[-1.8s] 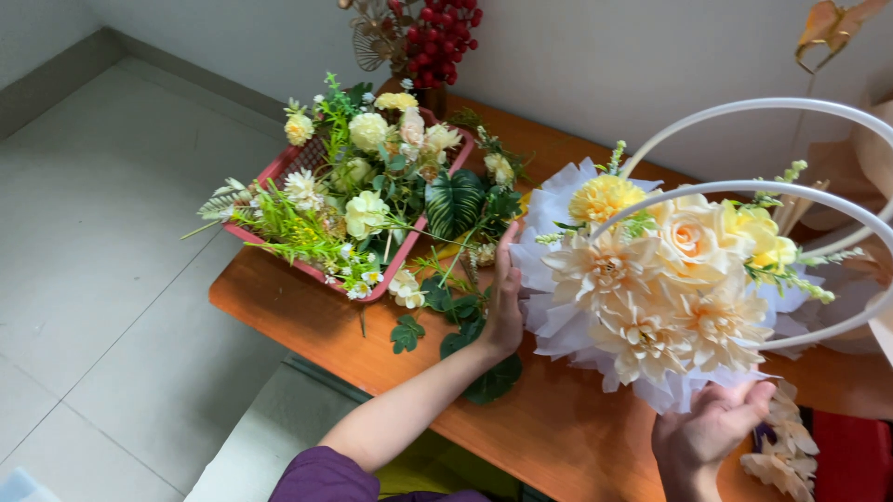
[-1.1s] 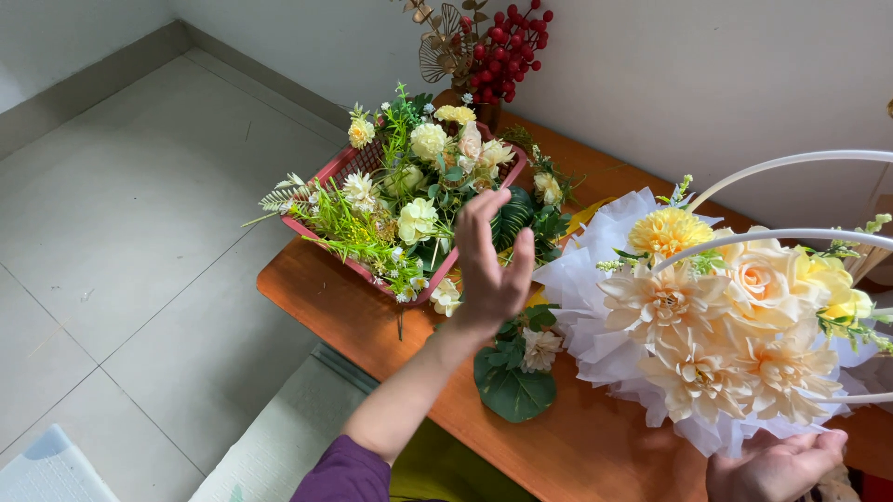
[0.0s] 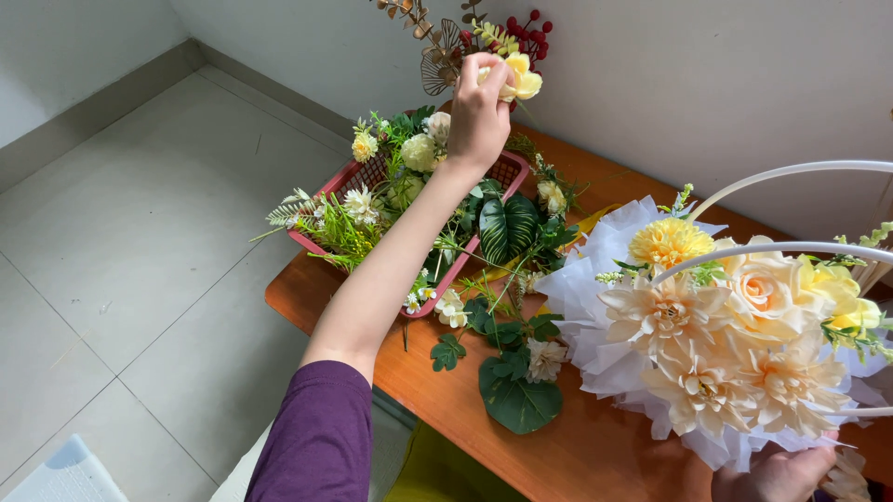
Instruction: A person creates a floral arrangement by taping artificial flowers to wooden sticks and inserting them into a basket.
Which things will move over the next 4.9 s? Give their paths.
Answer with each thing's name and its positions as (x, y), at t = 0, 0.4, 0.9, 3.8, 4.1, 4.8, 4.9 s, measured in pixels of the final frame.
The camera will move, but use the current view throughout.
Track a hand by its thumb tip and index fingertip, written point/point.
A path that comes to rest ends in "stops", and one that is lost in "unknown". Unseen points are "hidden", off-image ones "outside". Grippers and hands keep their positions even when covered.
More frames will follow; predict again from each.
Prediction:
white-handled flower basket with tulle: (719, 328) (721, 328) (720, 330) hidden (728, 307) stops
peach-yellow flower sprig with pale leaves: (516, 78) (552, 126) (578, 128) (461, 180) stops
yellow rose stem with white bud sprigs: (403, 192) (403, 192) (403, 192) (516, 88) (476, 286) (889, 452) (842, 377)
left hand: (494, 93)/(508, 86) (542, 133)/(538, 136) (568, 142)/(559, 139) (501, 89)/(492, 90) (458, 274)/(465, 250) (770, 440)/(829, 406) (855, 455)/(851, 374)
right hand: (826, 420)/(815, 376) (824, 424)/(813, 373) (810, 429)/(806, 381) unknown

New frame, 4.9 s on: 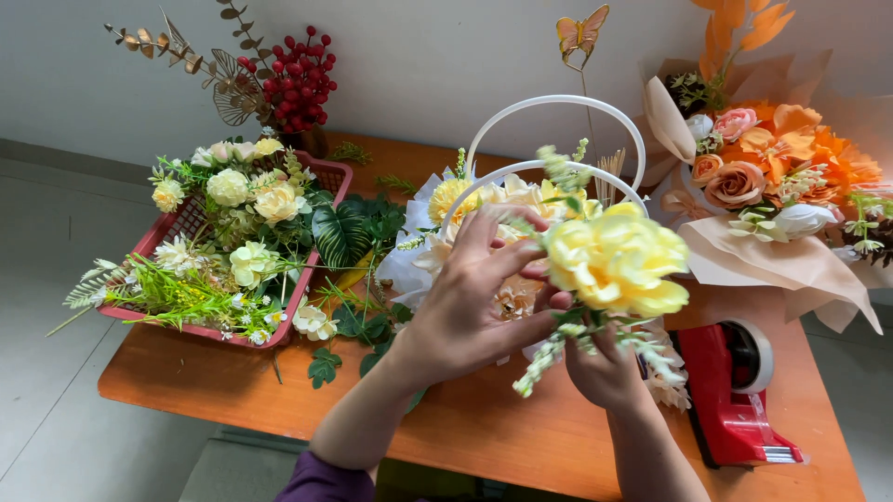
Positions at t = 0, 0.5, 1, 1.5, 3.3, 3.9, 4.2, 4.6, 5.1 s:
yellow rose stem with white bud sprigs: (614, 265) (523, 226) (547, 233) (574, 238) (563, 230) (561, 235) (574, 260) (611, 294) (612, 339)
left hand: (561, 314)/(551, 258) (527, 280)/(546, 258) (531, 260)/(532, 248) (559, 271)/(550, 262) (534, 286)/(543, 262) (527, 269)/(527, 274) (542, 286)/(531, 288) (561, 320)/(561, 298) (559, 316)/(579, 315)
right hand: (562, 329)/(549, 304) (544, 309)/(543, 295) (572, 306)/(559, 296) (565, 320)/(562, 319) (563, 299)/(559, 296) (554, 321)/(552, 304) (555, 317)/(556, 322) (596, 337)/(628, 254) (641, 348)/(621, 283)

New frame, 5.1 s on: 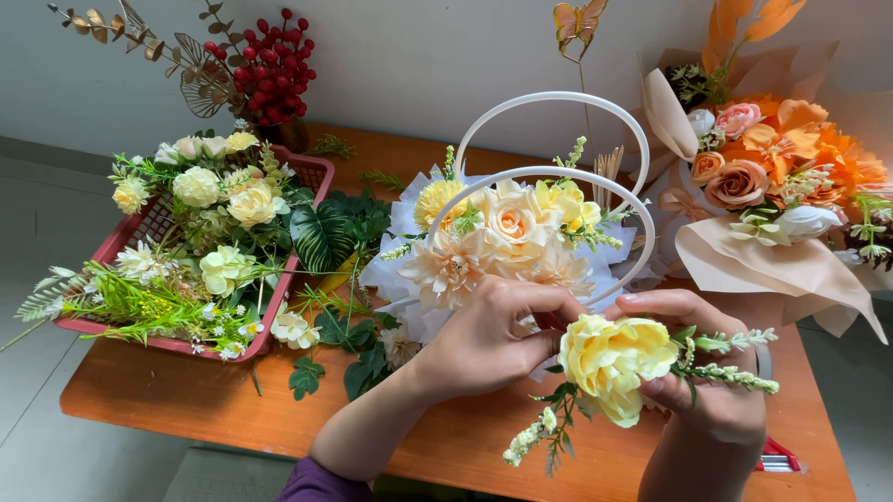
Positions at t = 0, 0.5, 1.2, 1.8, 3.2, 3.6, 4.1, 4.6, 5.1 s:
white-handled flower basket with tulle: (500, 251) (500, 251) (500, 251) (500, 251) (494, 238) (470, 196) stops
yellow rose stem with white bud sprigs: (617, 363) (646, 344) (626, 329) (469, 332) (384, 225) (296, 255) (494, 389) (537, 392) (550, 394)
left hand: (560, 338)/(582, 340) (585, 320)/(584, 319) (576, 327)/(578, 304) (470, 324)/(442, 278) (388, 253)/(386, 244) (323, 272)/(273, 251) (482, 352)/(483, 321) (565, 328)/(579, 319) (582, 353)/(586, 352)
right hand: (650, 379)/(627, 303) (670, 369)/(677, 318) (639, 349)/(659, 300) (878, 429)/(753, 252) (518, 346)/(534, 322) (485, 301)/(496, 295) (553, 350)/(533, 344) (613, 312)/(607, 310) (620, 265)/(626, 246)

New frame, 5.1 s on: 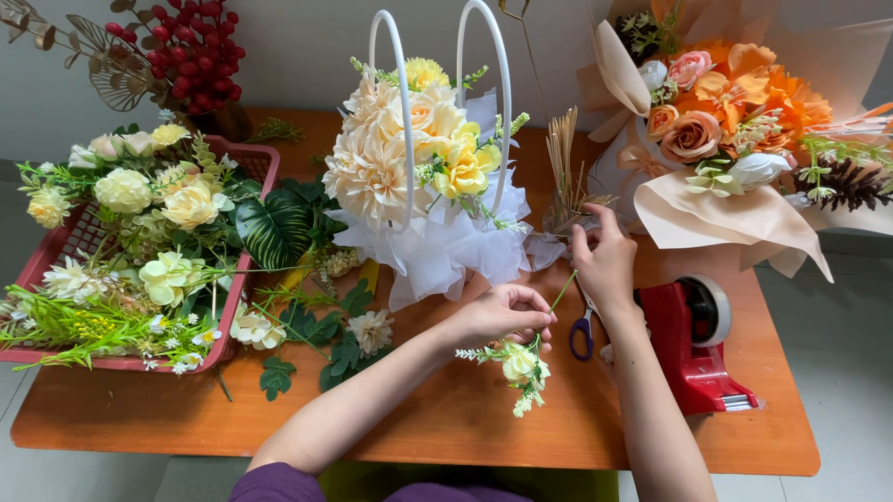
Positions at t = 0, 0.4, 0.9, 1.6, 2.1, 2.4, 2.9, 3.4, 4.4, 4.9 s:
yellow rose stem with white bud sprigs: (520, 364) (519, 358) (522, 346) (517, 353) (522, 354) (509, 359) (502, 365) (497, 368) (528, 417) (545, 429)
thin wooden stick: hidden hidden hidden hidden (591, 208) (627, 247) (602, 269) (594, 272) (640, 340) (660, 363)
left hand: (548, 321)/(553, 319) (549, 315)/(551, 313) (555, 303)/(557, 302) (559, 298)/(564, 303) (555, 275)/(578, 272) (559, 284)/(584, 272) (563, 289)/(588, 294) (563, 296)/(578, 305) (596, 361)/(607, 379) (615, 380)/(624, 399)
right hand: (581, 228)/(585, 209) (574, 222)/(572, 214) (580, 206)/(577, 207) (592, 197)/(591, 204) (633, 195)/(630, 198) (692, 207)/(687, 212) (644, 240)/(641, 240) (637, 233)/(632, 240) (764, 381)/(743, 373) (732, 384)/(722, 391)

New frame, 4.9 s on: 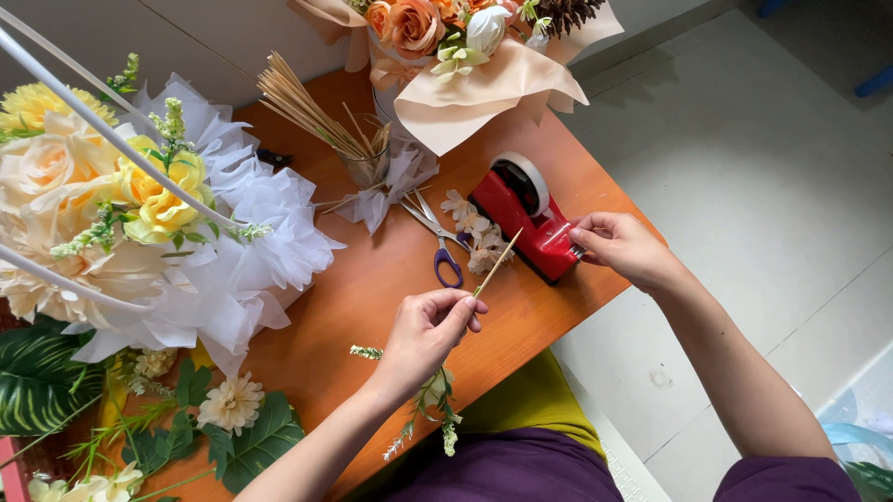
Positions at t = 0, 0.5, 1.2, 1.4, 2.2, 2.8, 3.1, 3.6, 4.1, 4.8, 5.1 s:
yellow rose stem with white bud sprigs: (433, 388) (436, 387) (435, 377) (436, 377) (437, 376) (414, 368) (381, 343) (371, 335) (370, 326) (384, 331) (372, 336)
thin wooden stick: (497, 264) (498, 265) (492, 261) (492, 260) (493, 260) (483, 249) (483, 250) (490, 255) (506, 272) (549, 323) (543, 323)
piece of clear tape: (565, 227) (571, 223) (592, 241) (593, 240) (593, 241) (534, 290) (468, 284) (460, 279) (469, 294) (495, 331) (495, 332)
left hand: (470, 302)/(485, 314) (472, 303)/(488, 314) (467, 298)/(483, 308) (467, 296)/(483, 306) (469, 296)/(484, 306) (454, 284)/(468, 294) (449, 282)/(463, 290) (450, 285)/(456, 288) (458, 297)/(465, 297) (478, 331)/(486, 333) (477, 332)/(481, 332)
right hand: (574, 234)/(571, 244) (601, 239)/(602, 251) (593, 255)/(592, 266) (592, 255)/(592, 267) (589, 255)/(592, 267) (537, 291)/(535, 296) (475, 287)/(473, 296) (462, 276)/(463, 287) (476, 291)/(476, 294) (499, 329)/(494, 331) (501, 328)/(496, 325)

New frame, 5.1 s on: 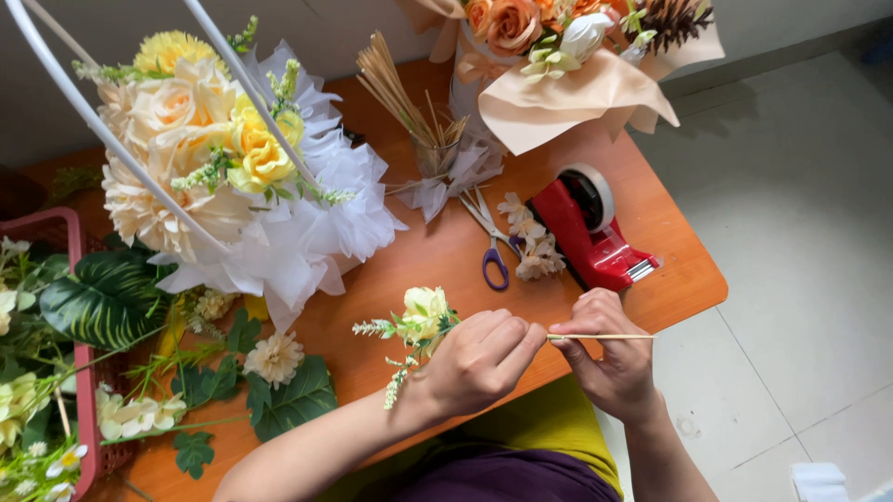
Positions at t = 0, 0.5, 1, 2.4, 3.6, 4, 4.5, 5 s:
yellow rose stem with white bud sprigs: (426, 317) (452, 401) (458, 403) (448, 349) (462, 397) (459, 414) (480, 428) (468, 379)
thin wooden stick: (600, 336) (584, 320) (579, 296) (575, 294) (556, 274) (560, 286) (532, 293) (548, 260)
piece of clear tape: (548, 336) (542, 340) (539, 318) (536, 313) (529, 307) (528, 324) (516, 331) (518, 290)
left hand: (533, 332)/(535, 333) (535, 346)/(540, 364) (534, 325)/(531, 346) (527, 316)/(522, 322) (519, 315)/(526, 339) (521, 326)/(525, 352) (515, 337)/(522, 365) (513, 294)/(523, 301)
right hand: (554, 333)/(549, 330) (548, 334)/(545, 332) (539, 317)/(540, 325) (542, 311)/(539, 312) (564, 298)/(556, 272) (530, 322)/(516, 296) (518, 324)/(515, 326) (518, 292)/(518, 289)

